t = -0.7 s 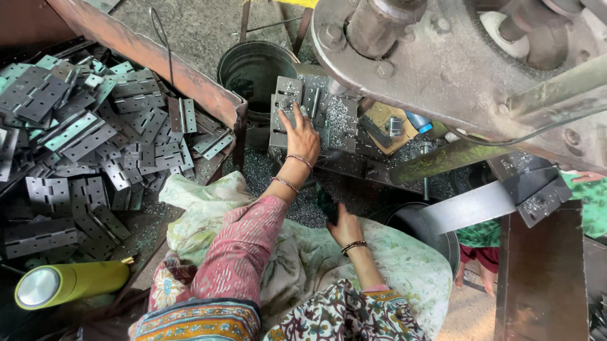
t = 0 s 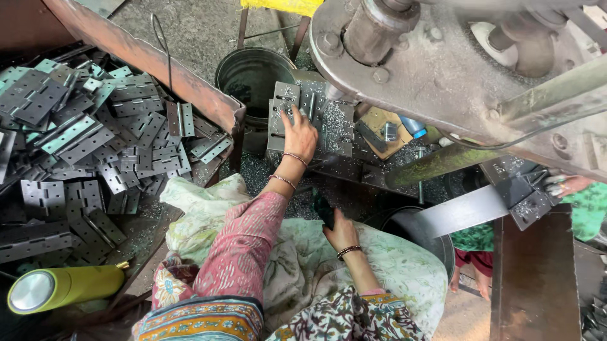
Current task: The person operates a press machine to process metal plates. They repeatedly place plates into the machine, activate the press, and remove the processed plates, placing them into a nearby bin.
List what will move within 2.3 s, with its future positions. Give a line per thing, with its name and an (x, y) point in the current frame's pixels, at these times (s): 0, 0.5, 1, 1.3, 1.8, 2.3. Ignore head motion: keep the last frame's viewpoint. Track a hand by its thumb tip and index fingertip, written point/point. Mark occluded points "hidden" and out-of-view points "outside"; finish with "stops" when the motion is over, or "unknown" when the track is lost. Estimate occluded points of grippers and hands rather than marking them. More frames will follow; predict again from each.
press lever with dark green grip: (323, 209) (321, 215) (326, 209) (319, 215) (322, 210) (329, 197)
left hand: (310, 134)/(305, 125) (312, 135)/(307, 126) (311, 135)/(306, 125) (314, 131)/(307, 120) (302, 127)/(294, 117) (177, 180)/(162, 169)
right hand: (325, 228)/(334, 212) (317, 228)/(326, 213) (328, 228)/(337, 209) (318, 228)/(327, 211) (322, 225)/(332, 205) (332, 215)/(338, 197)

